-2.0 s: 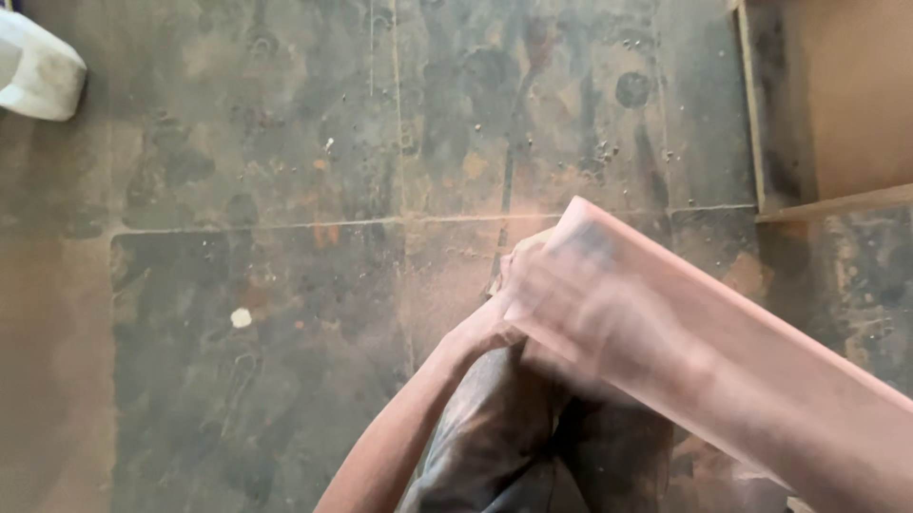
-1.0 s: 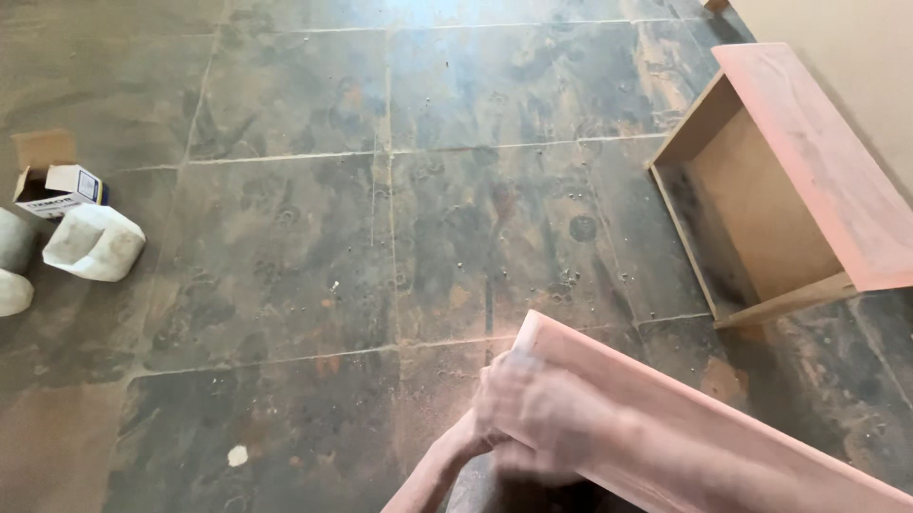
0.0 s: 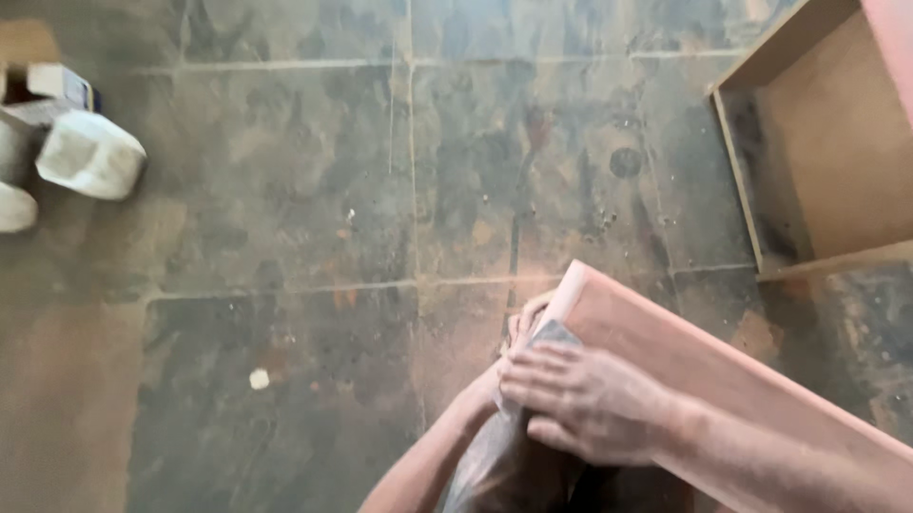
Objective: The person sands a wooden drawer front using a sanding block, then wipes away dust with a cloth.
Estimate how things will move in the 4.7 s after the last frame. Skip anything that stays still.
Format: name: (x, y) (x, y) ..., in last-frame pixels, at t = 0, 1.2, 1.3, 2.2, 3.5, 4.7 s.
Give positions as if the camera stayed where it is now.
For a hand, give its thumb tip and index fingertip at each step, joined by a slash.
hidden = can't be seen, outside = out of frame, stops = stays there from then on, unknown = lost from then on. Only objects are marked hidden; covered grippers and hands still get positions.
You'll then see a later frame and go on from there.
wooden drawer with pink front: (728, 413) (757, 419) (756, 412) (744, 415) (749, 420) outside
gray sandpaper pad: (535, 356) (567, 305) (542, 336) (542, 340) (540, 294) (506, 193)
left hand: (567, 365)/(551, 295) (566, 359)/(566, 299) (567, 344)/(564, 294) (571, 359)/(562, 292) (576, 357)/(585, 305) (480, 174)/(504, 191)
right hand: (559, 350)/(538, 325) (571, 356)/(544, 297) (563, 370)/(539, 313) (551, 362)/(538, 331) (527, 381)/(545, 345) (613, 210)/(580, 176)

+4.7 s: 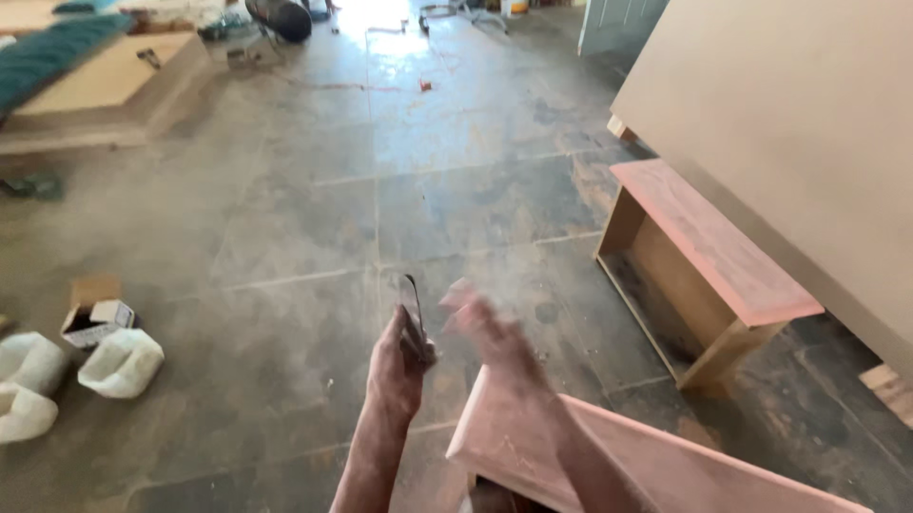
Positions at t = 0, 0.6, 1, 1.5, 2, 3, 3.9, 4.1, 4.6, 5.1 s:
wooden drawer with pink front: (642, 477) (642, 477) (642, 477) (642, 477) (642, 477) (630, 424) (628, 421) (633, 422) (631, 413) (640, 417)
gray sandpaper pad: (417, 319) (562, 230) (534, 321) (550, 381) (720, 402) (523, 351) (726, 395) (778, 416) (685, 376) (498, 335)
left hand: (393, 310)/(415, 319) (521, 256)/(521, 235) (521, 350)/(521, 320) (532, 344)/(534, 326) (704, 448)/(703, 430) (486, 313)/(477, 332) (461, 320)/(460, 330) (469, 325)/(465, 331) (447, 331)/(453, 334) (452, 329)/(453, 329)
right hand: (478, 305)/(459, 292) (552, 265)/(546, 239) (552, 356)/(551, 327) (577, 402)/(551, 376) (719, 409)/(712, 387) (494, 376)/(515, 331) (694, 392)/(700, 366) (741, 400)/(748, 381) (660, 387)/(667, 362) (478, 351)/(481, 329)

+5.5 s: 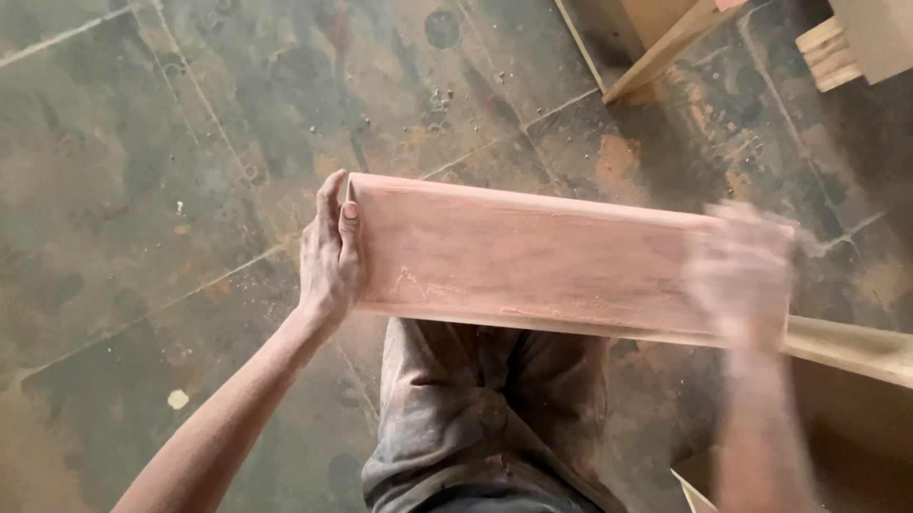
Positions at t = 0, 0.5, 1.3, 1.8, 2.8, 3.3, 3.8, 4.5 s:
wooden drawer with pink front: (564, 262) (564, 263) (560, 289) (543, 319) (542, 326) (543, 315) (542, 339) (530, 335)
gray sandpaper pad: (749, 231) (671, 221) (782, 245) (815, 276) (707, 299) (686, 296) (819, 306) (613, 293)
left hand: (347, 202)/(336, 172) (346, 202)/(337, 175) (355, 200)/(339, 202) (338, 238)/(322, 236) (338, 248)/(322, 247) (339, 239)/(327, 237) (335, 260)/(319, 262) (331, 272)/(315, 271)
right hand: (693, 221)/(700, 202) (617, 218)/(614, 202) (695, 239)/(692, 233) (740, 268)/(736, 259) (644, 308)/(661, 283) (646, 312)/(687, 266) (708, 310)/(733, 279) (611, 321)/(630, 280)

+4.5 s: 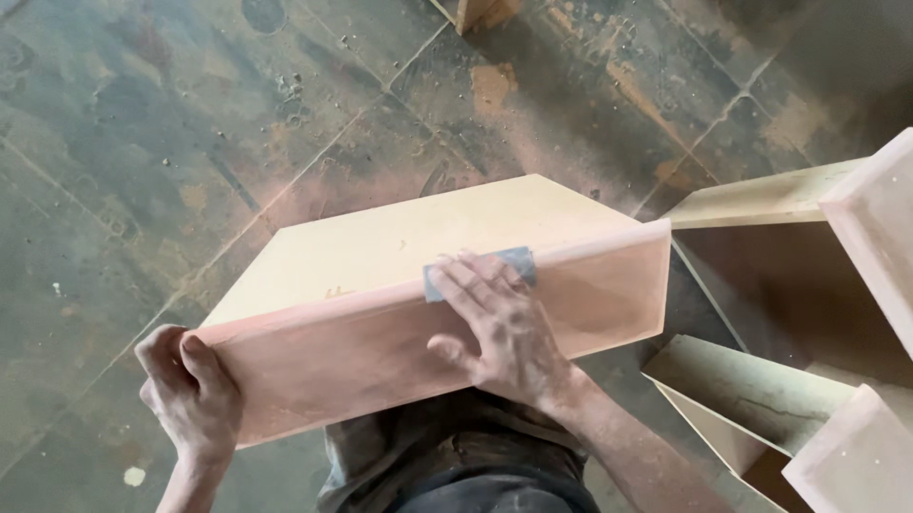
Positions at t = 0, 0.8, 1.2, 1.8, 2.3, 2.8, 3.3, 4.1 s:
wooden drawer with pink front: (435, 325) (442, 319) (450, 317) (446, 316) (432, 319) (429, 319) (441, 315) (447, 298)
gray sandpaper pad: (479, 274) (606, 246) (222, 326) (196, 335) (197, 330) (199, 338) (226, 336) (364, 306)
left hand: (189, 333)/(178, 333) (172, 341)/(185, 334) (188, 361)/(218, 335) (261, 379)/(235, 369) (260, 377)/(210, 353) (260, 378)/(217, 351) (271, 379)/(232, 357) (267, 381)/(239, 357)
right hand: (485, 302)/(491, 256) (510, 267)/(536, 209) (197, 411)/(206, 332) (173, 398)/(185, 336) (170, 413)/(169, 343) (181, 414)/(167, 340) (201, 408)/(198, 334) (314, 365)/(304, 312)

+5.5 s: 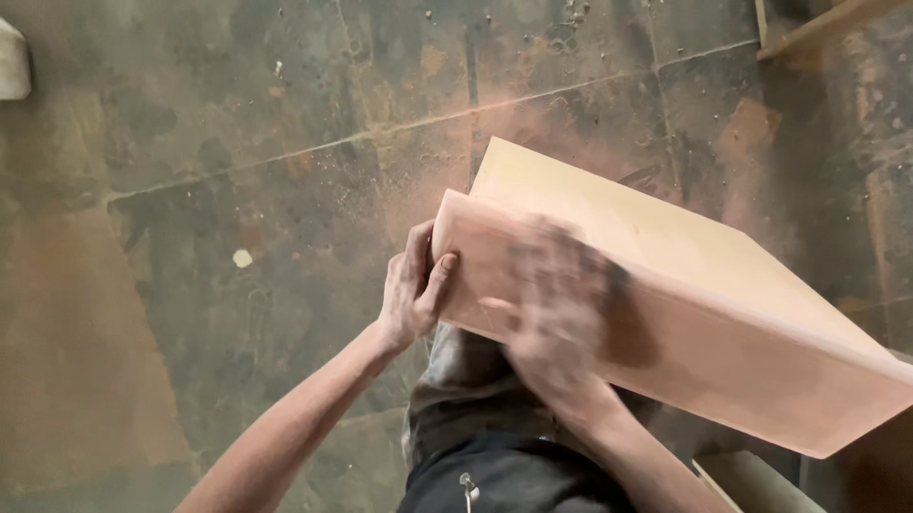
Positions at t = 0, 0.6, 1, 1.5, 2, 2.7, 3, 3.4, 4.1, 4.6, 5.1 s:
wooden drawer with pink front: (656, 321) (654, 328) (664, 342) (646, 327) (646, 330) (654, 306) (666, 307) (646, 299) (645, 287) (642, 273) (640, 272)
gray sandpaper pad: (573, 264) (483, 221) (529, 263) (745, 353) (748, 350) outside (550, 234) (884, 407) (617, 330) (525, 301) (579, 335)
left hand: (449, 260)/(440, 228) (453, 268)/(446, 231) (455, 276)/(443, 238) (448, 265)/(441, 235) (443, 264)/(436, 235) (437, 214)/(445, 209) (435, 205)/(441, 206) (432, 189)/(439, 194) (440, 172)/(436, 167) (456, 138)/(445, 117) (456, 135)/(445, 114)
right hand: (471, 288)/(501, 221) (426, 269)/(453, 211) (447, 293)/(491, 230) (541, 317)/(583, 263) (618, 331)/(664, 272) (786, 331)/(887, 287) (467, 304)/(510, 241) (731, 356)/(826, 325) (578, 347)/(631, 305) (499, 351)/(534, 303) (524, 373)/(581, 317)

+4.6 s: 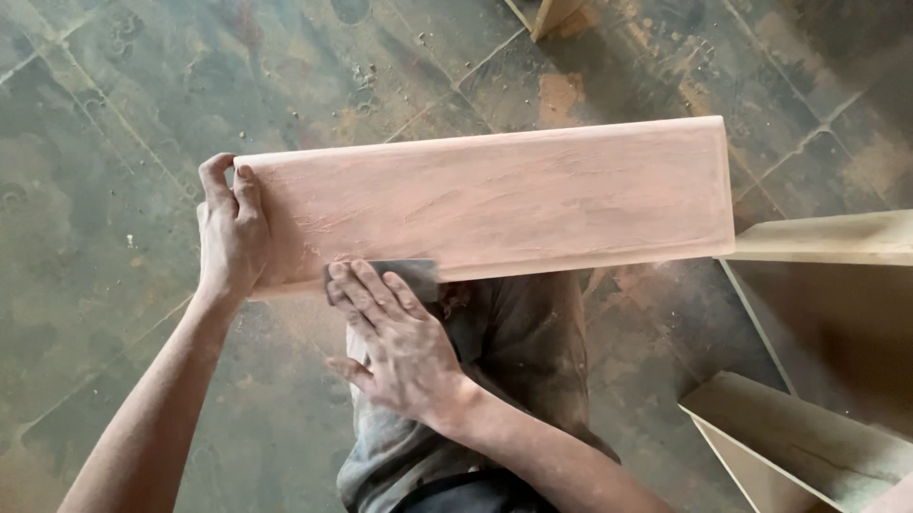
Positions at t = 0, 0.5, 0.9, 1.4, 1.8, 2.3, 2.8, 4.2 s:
gray sandpaper pad: (384, 282) (416, 275) (490, 257) (445, 243) (595, 192) (575, 180) (631, 208) (707, 143)
right hand: (387, 341)/(391, 279) (390, 339)/(403, 257) (412, 326)/(432, 246) (444, 277)/(459, 226) (487, 238)/(505, 182) (519, 212)/(540, 161) (558, 213)/(600, 157) (626, 161)/(668, 115)

